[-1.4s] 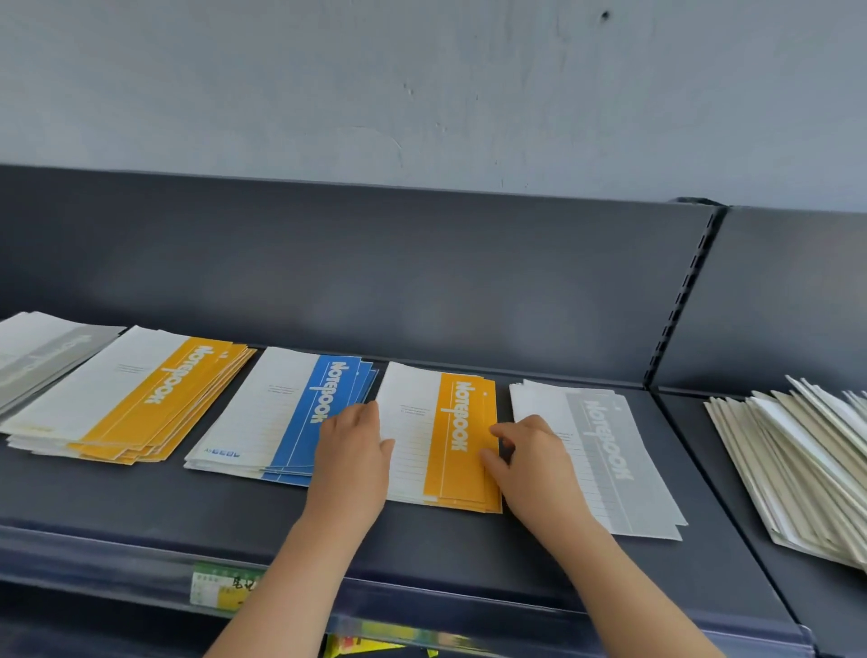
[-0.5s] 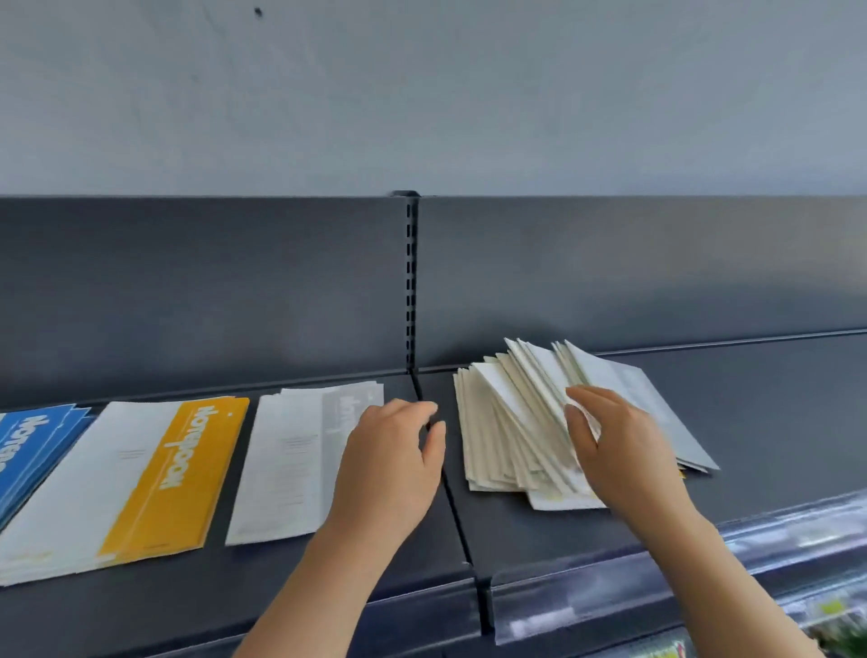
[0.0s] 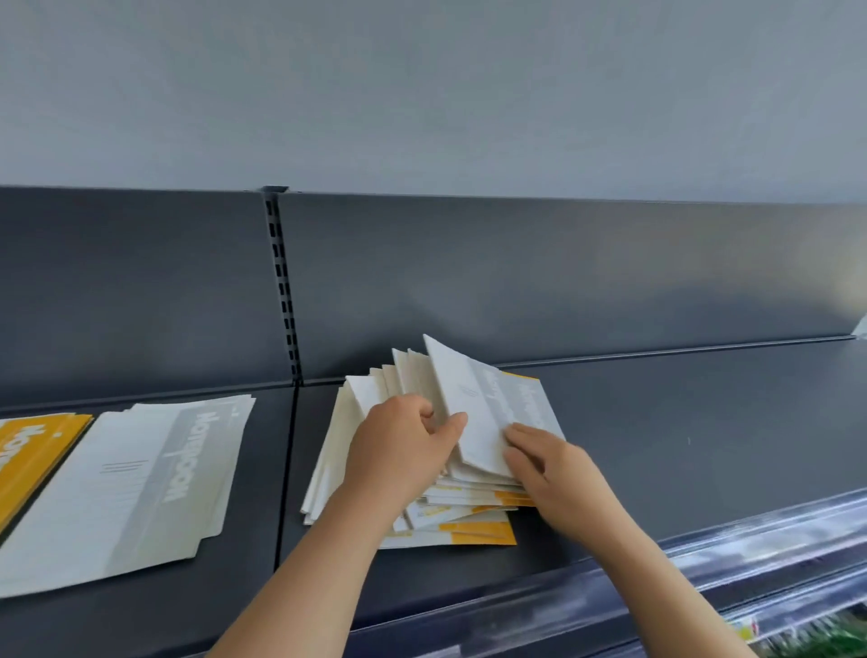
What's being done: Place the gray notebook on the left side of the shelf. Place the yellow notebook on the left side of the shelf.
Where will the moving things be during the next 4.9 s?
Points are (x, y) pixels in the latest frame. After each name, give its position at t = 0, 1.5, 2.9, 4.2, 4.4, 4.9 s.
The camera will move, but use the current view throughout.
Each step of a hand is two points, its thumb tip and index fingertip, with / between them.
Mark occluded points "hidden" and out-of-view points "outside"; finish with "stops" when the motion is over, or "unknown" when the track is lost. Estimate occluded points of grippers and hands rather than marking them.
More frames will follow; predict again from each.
gray and white notebooks: (485, 410) (288, 407) (140, 482) (126, 482) stops
yellow and white notebooks: hidden (516, 418) (516, 418) (474, 415) (469, 414) (452, 418)
left hand: (460, 409)/(432, 440) (205, 452)/(202, 403) (42, 503)/(55, 475) (456, 423)/(427, 459) (421, 434)/(413, 450) (417, 432)/(426, 419)
right hand: (511, 450)/(506, 450) (336, 444)/(343, 395) (171, 495)/(203, 477) (502, 462)/(489, 446) (540, 443)/(526, 461) (530, 451)/(512, 442)

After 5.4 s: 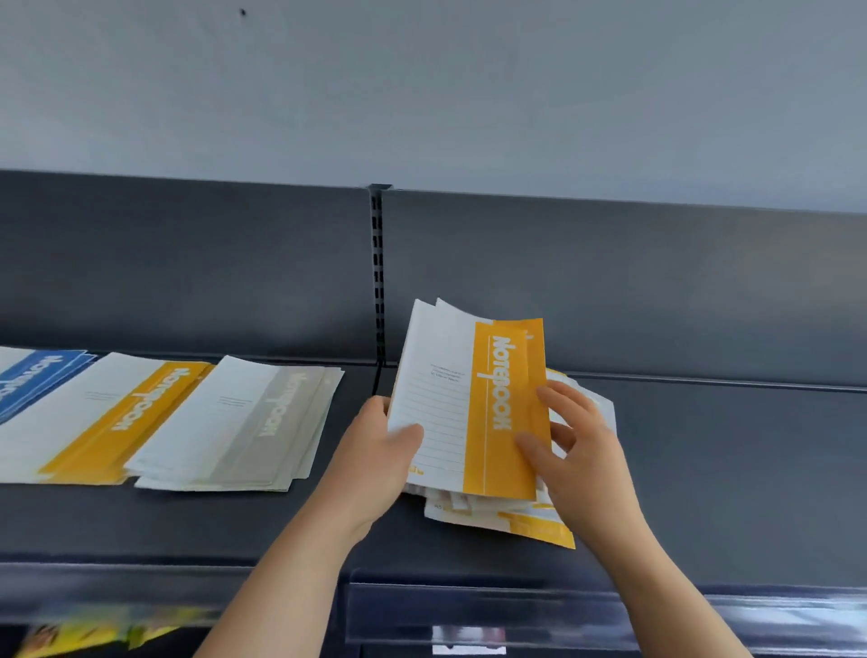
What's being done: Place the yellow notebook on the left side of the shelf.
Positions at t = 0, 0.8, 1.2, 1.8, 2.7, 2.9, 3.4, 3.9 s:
yellow and white notebooks: (467, 404) (46, 417) outside outside outside stops
left hand: (414, 421)/(420, 406) outside outside outside outside outside outside/(40, 378) (249, 410)/(275, 382)
right hand: (519, 430)/(534, 381) (38, 435)/(88, 380) outside outside outside outside (109, 441)/(167, 399) (367, 450)/(397, 429)

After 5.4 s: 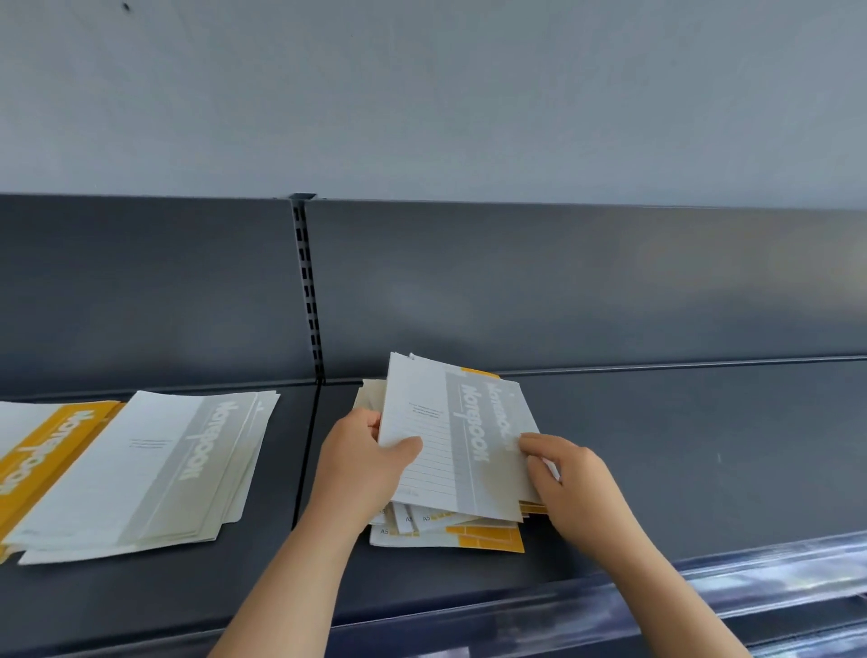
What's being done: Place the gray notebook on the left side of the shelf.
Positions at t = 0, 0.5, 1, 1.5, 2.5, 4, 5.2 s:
gray and white notebooks: (454, 434) (442, 435) (398, 415) (220, 415) outside outside hidden
left hand: (413, 436)/(401, 424) (397, 435)/(397, 442) (353, 420)/(345, 405) (142, 449)/(142, 420) outside outside outside
right hand: (539, 455)/(523, 463) (527, 444)/(500, 449) (482, 440)/(475, 426) (282, 433)/(279, 401) outside outside outside/(19, 479)

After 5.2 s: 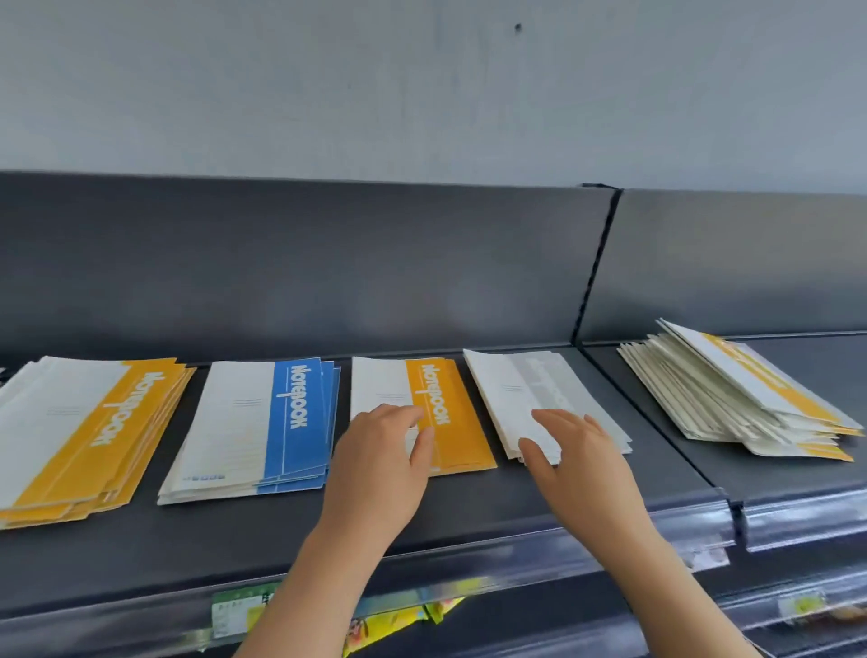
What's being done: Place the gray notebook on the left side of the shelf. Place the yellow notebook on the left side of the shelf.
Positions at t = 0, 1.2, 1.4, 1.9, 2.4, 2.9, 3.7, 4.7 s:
yellow and white notebooks: (759, 376) (721, 378) (713, 380) (686, 372) (534, 363) (410, 395) (386, 407) (386, 407)
gray and white notebooks: (743, 377) (743, 377) (743, 377) (743, 377) (743, 377) (743, 377) (743, 377) (683, 385)
left hand: (433, 413)/(427, 391) (720, 378)/(717, 386) (720, 375)/(714, 376) (688, 372)/(677, 372) (536, 367)/(531, 362) (388, 400)/(367, 397) (485, 367)/(471, 351) (721, 378)/(705, 371)
right hand: (524, 434)/(530, 403) (812, 402)/(795, 410) (823, 402)/(816, 417) (794, 382)/(772, 386) (616, 372)/(611, 335) (473, 401)/(465, 390) (569, 385)/(560, 359) (821, 407)/(831, 426)

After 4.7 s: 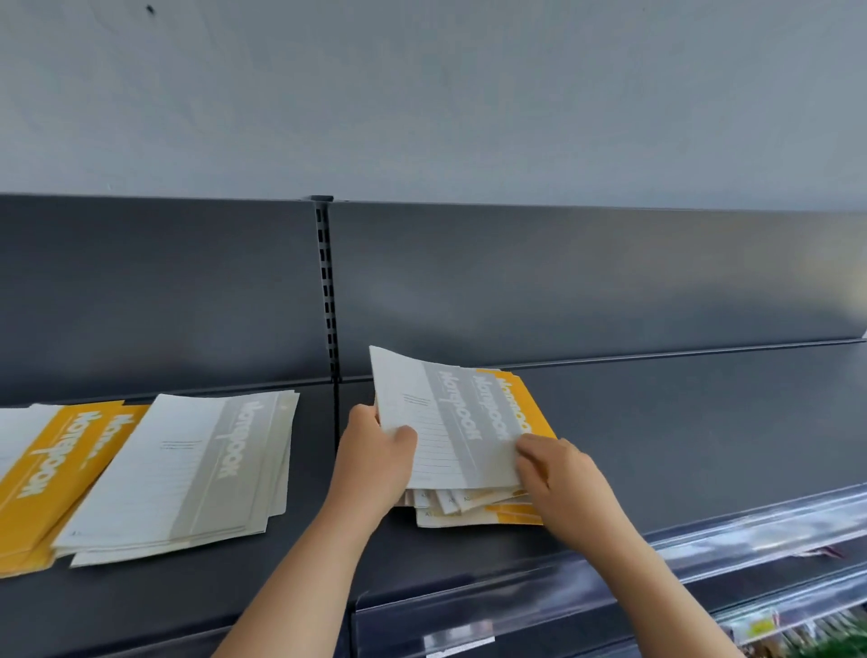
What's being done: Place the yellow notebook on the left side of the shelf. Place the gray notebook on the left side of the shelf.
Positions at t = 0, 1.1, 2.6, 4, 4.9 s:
gray and white notebooks: (447, 423) (232, 438) (189, 452) stops
yellow and white notebooks: (526, 404) (526, 404) (464, 427) (87, 470) outside
left hand: (404, 425)/(397, 415) (138, 456)/(138, 429) (410, 434)/(404, 429) outside outside
right hand: (523, 455)/(527, 479) (242, 459)/(254, 428) (531, 445)/(524, 449) (127, 478)/(141, 419) outside

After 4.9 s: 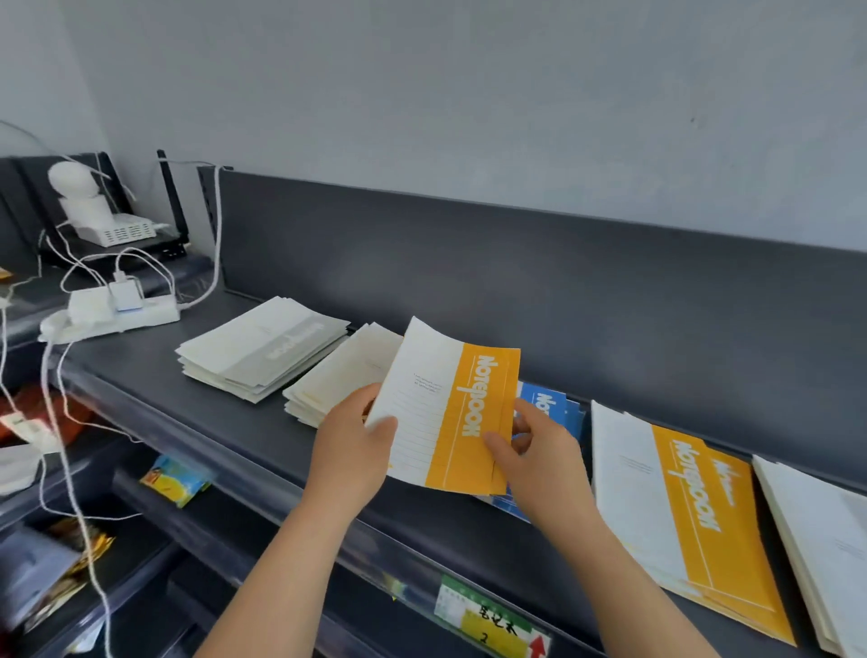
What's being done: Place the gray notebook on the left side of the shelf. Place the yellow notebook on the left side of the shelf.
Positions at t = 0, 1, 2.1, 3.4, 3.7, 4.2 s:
yellow and white notebooks: (444, 410) (395, 382) (395, 382) hidden hidden hidden
left hand: (388, 413)/(411, 392) (341, 346)/(348, 325) outside outside outside outside
right hand: (486, 422)/(494, 401) (420, 377)/(445, 361) outside outside outside outside

